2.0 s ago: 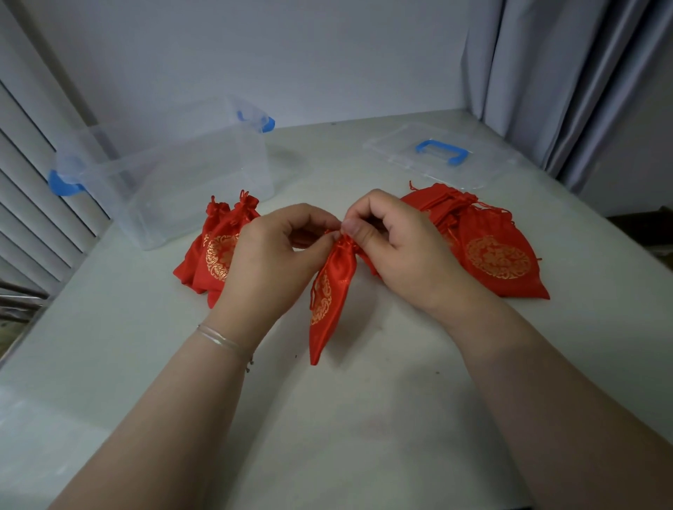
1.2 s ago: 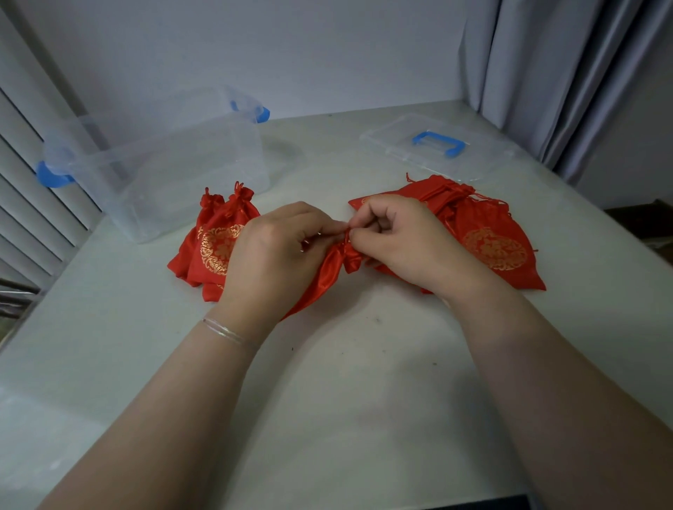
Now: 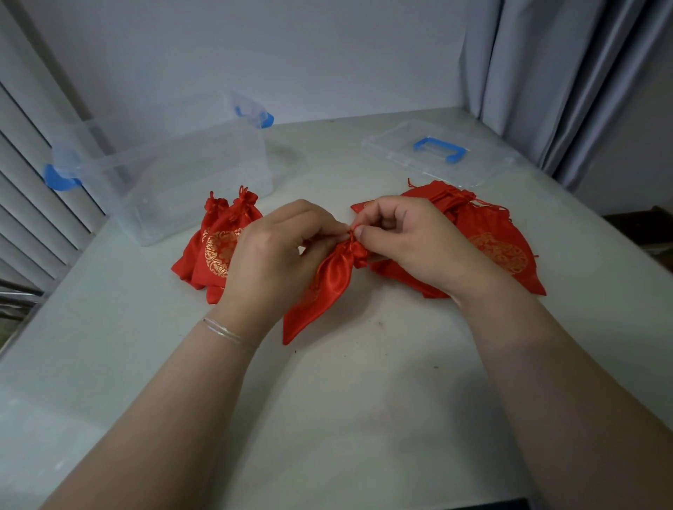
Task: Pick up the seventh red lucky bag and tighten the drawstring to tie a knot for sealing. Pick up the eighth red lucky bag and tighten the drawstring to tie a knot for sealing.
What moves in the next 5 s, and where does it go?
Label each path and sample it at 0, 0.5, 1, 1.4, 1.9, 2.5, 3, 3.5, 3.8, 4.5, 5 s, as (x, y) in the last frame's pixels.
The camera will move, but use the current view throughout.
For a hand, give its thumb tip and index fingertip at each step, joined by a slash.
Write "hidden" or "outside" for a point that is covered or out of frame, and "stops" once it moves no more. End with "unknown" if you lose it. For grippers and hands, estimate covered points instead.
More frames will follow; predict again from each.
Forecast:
red drawstring lucky bag with gold emblem: (324, 286) (320, 280) (318, 262) (272, 238) (291, 210) stops
red drawstring lucky bag with gold emblem: (442, 204) (442, 204) (442, 204) (442, 204) (434, 200) (366, 191) (302, 240) (350, 263) (354, 258) (317, 260) (316, 301)
left hand: (336, 230)/(339, 228) (314, 226)/(326, 220) (293, 208)/(292, 210) (239, 207)/(226, 184) (297, 216)/(293, 206) (269, 199)/(263, 201) (301, 206)/(309, 202) (293, 203)/(327, 216) (286, 221)/(327, 226) (296, 189)/(324, 200) (322, 240)/(312, 221)
right hand: (353, 232)/(350, 233) (358, 240)/(361, 241) (373, 209)/(366, 201) (382, 223)/(393, 206) (391, 219)/(393, 216) (392, 186)/(378, 177) (340, 220)/(346, 214) (377, 189)/(362, 192) (443, 176)/(417, 178) (392, 199)/(378, 210) (326, 249)/(322, 235)

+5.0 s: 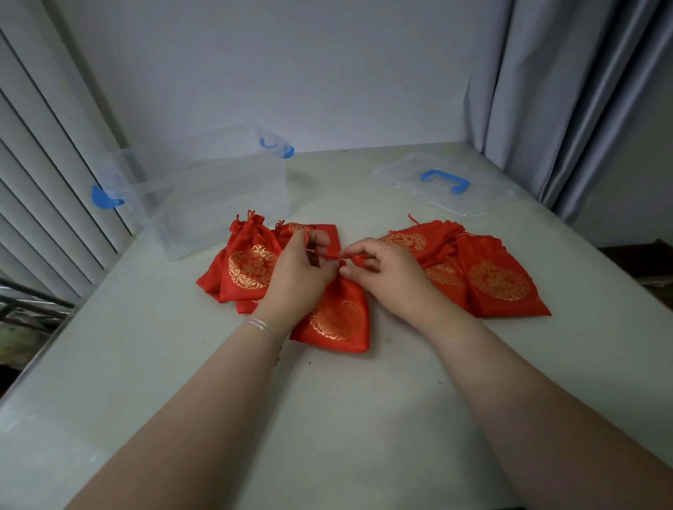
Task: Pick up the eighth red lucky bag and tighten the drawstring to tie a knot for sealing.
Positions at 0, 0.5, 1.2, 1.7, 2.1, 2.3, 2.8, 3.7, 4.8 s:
red drawstring lucky bag with gold emblem: (336, 313) (371, 325) (333, 337) (378, 312) (381, 332) (384, 335) (363, 311) (366, 319) (329, 351)
left hand: (336, 261)/(329, 244) (357, 282)/(355, 269) (359, 280)/(357, 288) (347, 274)/(348, 270) (356, 293)/(350, 277) (361, 290)/(349, 272) (350, 259)/(355, 252) (361, 262)/(362, 264) (356, 299)/(354, 293)
right hand: (340, 270)/(337, 257) (363, 247)/(350, 261) (359, 264)/(356, 277) (366, 254)/(372, 271) (363, 275)/(363, 269) (363, 281)/(362, 272) (361, 258)/(356, 257) (376, 259)/(370, 262) (340, 276)/(340, 275)

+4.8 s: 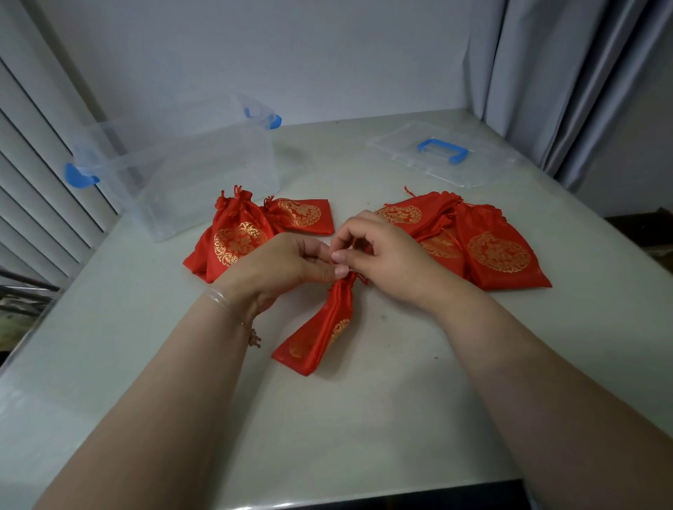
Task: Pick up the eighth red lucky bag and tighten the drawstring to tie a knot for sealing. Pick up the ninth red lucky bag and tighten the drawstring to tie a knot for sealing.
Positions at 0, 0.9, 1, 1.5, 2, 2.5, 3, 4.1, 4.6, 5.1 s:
red drawstring lucky bag with gold emblem: (321, 329) (329, 303) (326, 299) (327, 284) (339, 278) (329, 277) (326, 274) (267, 214) stops
red drawstring lucky bag with gold emblem: (407, 215) (407, 215) (407, 215) (407, 215) (407, 215) (407, 215) (407, 215) (343, 190) (322, 253) (338, 260)
left hand: (348, 274)/(347, 269) (340, 251)/(340, 246) (342, 254)/(342, 246) (333, 244)/(344, 237) (345, 242)/(350, 239) (338, 232)/(332, 238) (337, 224)/(331, 215) (301, 188)/(345, 229) (325, 229)/(332, 214) (297, 207)/(327, 217)
right hand: (331, 251)/(331, 250) (356, 228)/(345, 226) (356, 238)/(340, 237) (347, 235)/(347, 244) (355, 248)/(346, 240) (361, 239)/(363, 243) (367, 210)/(366, 210) (368, 205)/(364, 202) (355, 203)/(370, 243) (381, 188)/(367, 189)

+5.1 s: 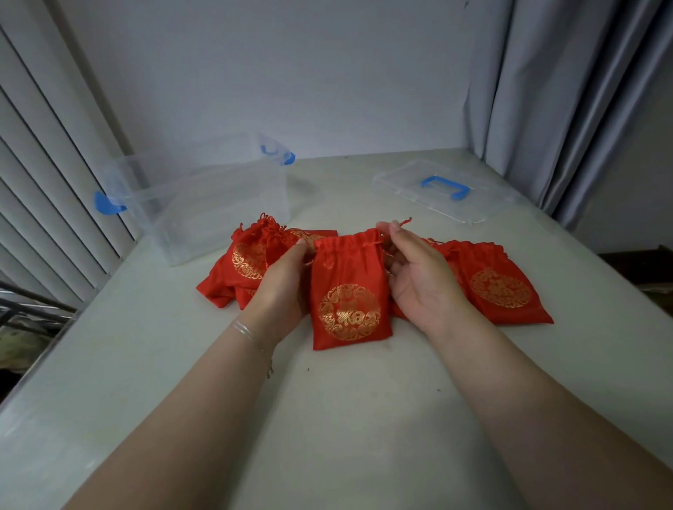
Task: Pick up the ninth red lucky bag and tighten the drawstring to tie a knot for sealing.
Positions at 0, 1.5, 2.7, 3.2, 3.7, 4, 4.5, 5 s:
red drawstring lucky bag with gold emblem: (349, 294) (341, 319) (344, 326) (343, 335) (358, 325) (357, 310) (350, 306) (352, 322)
left hand: (308, 239)/(336, 250) (325, 239)/(338, 251) (352, 293)/(345, 278) (351, 275)/(348, 286) (346, 276)/(352, 278) (359, 268)/(362, 269) (339, 267)/(341, 262) (349, 274)/(351, 267)
right hand: (387, 225)/(374, 225) (381, 240)/(379, 262) (354, 248)/(353, 262) (355, 266)/(350, 269) (371, 254)/(385, 271) (377, 239)/(383, 262) (375, 240)/(380, 255) (361, 259)/(349, 252)

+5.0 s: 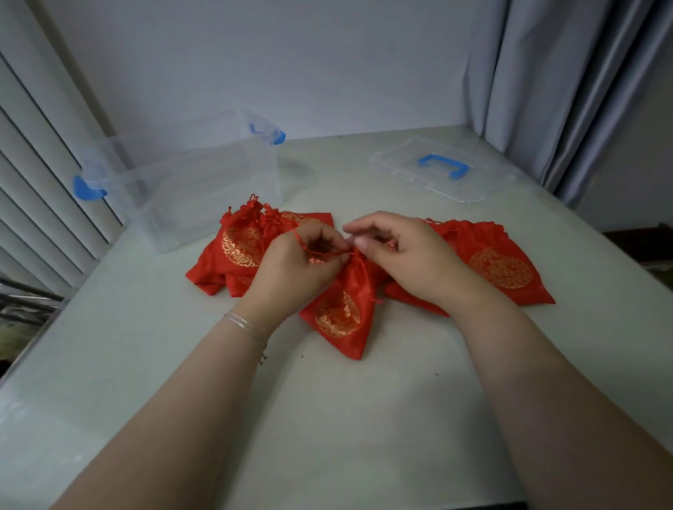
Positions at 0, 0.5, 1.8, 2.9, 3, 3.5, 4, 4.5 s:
left hand: (343, 257)/(345, 250) (347, 246)/(354, 241) (338, 238)/(322, 234) (343, 254)/(341, 253) (341, 251)/(341, 251) (338, 255)/(336, 248) (343, 251)/(347, 243) (339, 252)/(342, 250)
right hand: (356, 242)/(342, 234) (361, 253)/(352, 249) (356, 248)/(358, 244) (348, 254)/(341, 260) (350, 246)/(356, 261) (355, 238)/(350, 245) (353, 240)/(351, 249) (348, 239)/(353, 252)

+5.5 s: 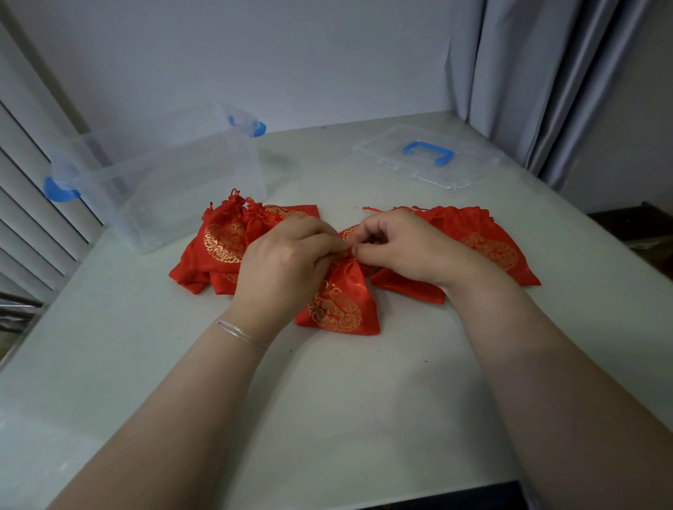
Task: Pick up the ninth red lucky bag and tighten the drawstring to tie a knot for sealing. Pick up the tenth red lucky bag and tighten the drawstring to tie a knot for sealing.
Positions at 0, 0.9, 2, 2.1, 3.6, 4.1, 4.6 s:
red drawstring lucky bag with gold emblem: (340, 300) (281, 248) (238, 238) stops
red drawstring lucky bag with gold emblem: (355, 233) (370, 238) (324, 260) (326, 268) (317, 291) (324, 294) (323, 293)
left hand: (334, 246)/(344, 243) (260, 211)/(261, 193) (309, 210)/(317, 210) (316, 220)/(319, 214) (320, 224)/(317, 240) (331, 241)/(328, 245) (325, 235)/(327, 233)
right hand: (350, 251)/(342, 251) (386, 214)/(399, 202) (334, 207)/(336, 189) (344, 197)/(352, 173) (345, 225)/(355, 242) (331, 212)/(327, 227) (342, 221)/(344, 235)

